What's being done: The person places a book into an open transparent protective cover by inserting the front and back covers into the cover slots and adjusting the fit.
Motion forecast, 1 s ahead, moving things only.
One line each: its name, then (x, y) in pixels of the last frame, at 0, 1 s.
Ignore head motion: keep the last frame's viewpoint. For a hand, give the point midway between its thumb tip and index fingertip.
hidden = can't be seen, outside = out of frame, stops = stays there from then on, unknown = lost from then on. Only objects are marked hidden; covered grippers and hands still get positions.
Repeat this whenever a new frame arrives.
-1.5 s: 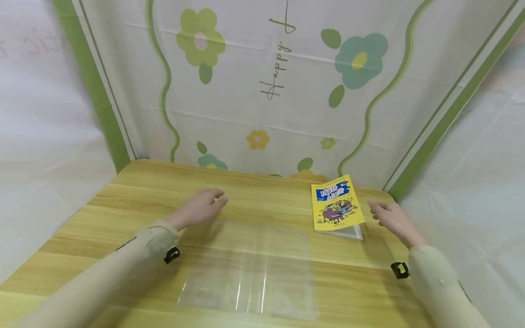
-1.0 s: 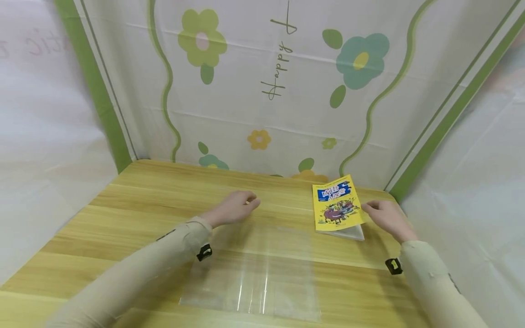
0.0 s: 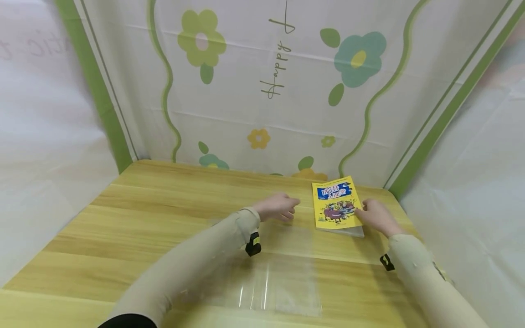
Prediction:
right hand: (361, 211) (358, 221)

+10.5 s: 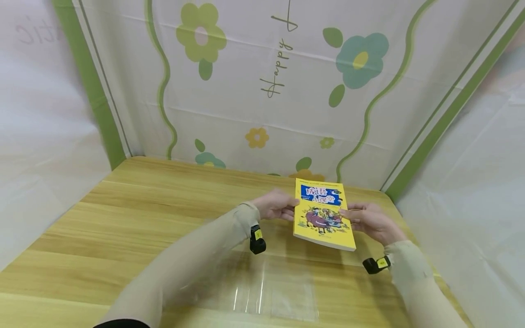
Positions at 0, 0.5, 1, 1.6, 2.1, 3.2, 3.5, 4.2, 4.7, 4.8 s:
yellow paperback book: (322, 212) (314, 217) (303, 224) (295, 236) (291, 246) (283, 262) (282, 265) stops
left hand: (302, 205) (293, 210) (281, 218) (271, 230) (266, 239) (257, 259) (256, 261) (255, 265) stops
right hand: (342, 213) (336, 216) (325, 224) (316, 236) (310, 243) (303, 258) stops

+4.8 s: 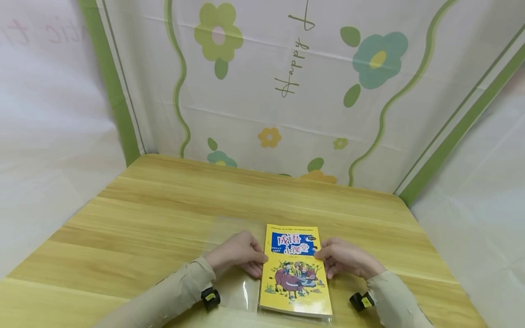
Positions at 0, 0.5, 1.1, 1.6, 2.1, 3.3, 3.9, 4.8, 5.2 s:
left hand: (266, 265) (265, 264) (265, 262) (266, 266) (265, 265) (265, 270) (261, 255) (238, 251) (235, 253)
right hand: (316, 262) (316, 262) (315, 259) (316, 260) (320, 262) (316, 248) (313, 246) (299, 242) (287, 243)

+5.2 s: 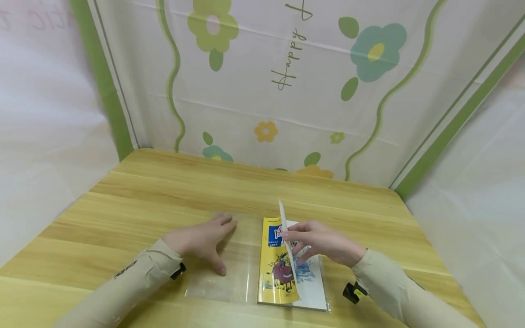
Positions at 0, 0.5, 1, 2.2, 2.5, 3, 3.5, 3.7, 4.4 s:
right hand: (284, 237) (278, 231) (269, 231) (262, 241) (259, 241) (260, 246) (260, 245) (263, 239) (259, 239)

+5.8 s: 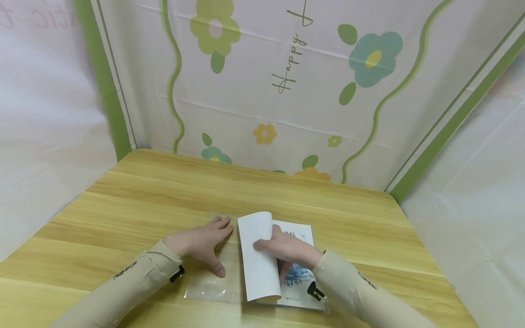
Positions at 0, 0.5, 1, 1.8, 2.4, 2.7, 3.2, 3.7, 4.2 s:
right hand: (260, 244) (268, 234) (268, 235) (263, 234) (258, 235) (256, 234) (257, 242) stops

